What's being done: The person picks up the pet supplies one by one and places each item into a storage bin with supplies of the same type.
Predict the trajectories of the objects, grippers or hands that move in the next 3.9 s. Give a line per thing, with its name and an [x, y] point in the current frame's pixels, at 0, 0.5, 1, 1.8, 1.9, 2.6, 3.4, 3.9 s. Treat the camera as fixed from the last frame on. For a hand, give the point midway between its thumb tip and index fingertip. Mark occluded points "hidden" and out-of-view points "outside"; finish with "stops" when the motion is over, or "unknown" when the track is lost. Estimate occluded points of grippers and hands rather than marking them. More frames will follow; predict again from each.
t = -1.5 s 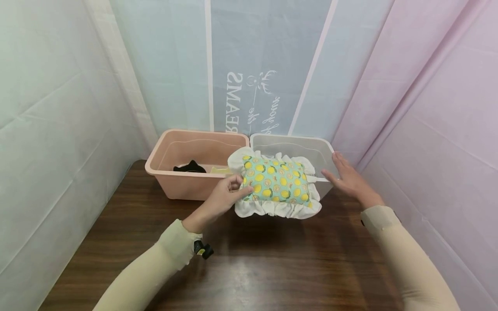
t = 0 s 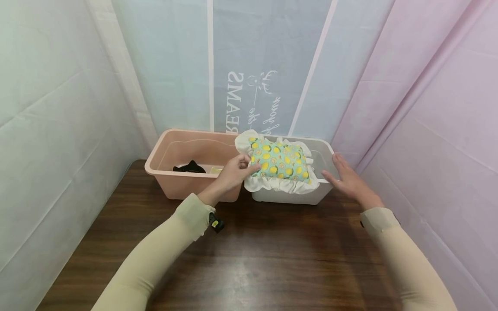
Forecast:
lemon-print pillow with white ruffles: [279, 162] [282, 157] [282, 155] [284, 156] [286, 156] [294, 158] [292, 162] [292, 166]
left hand: [259, 168] [264, 162] [267, 157] [275, 158] [277, 158] [282, 160] [282, 166] [279, 170]

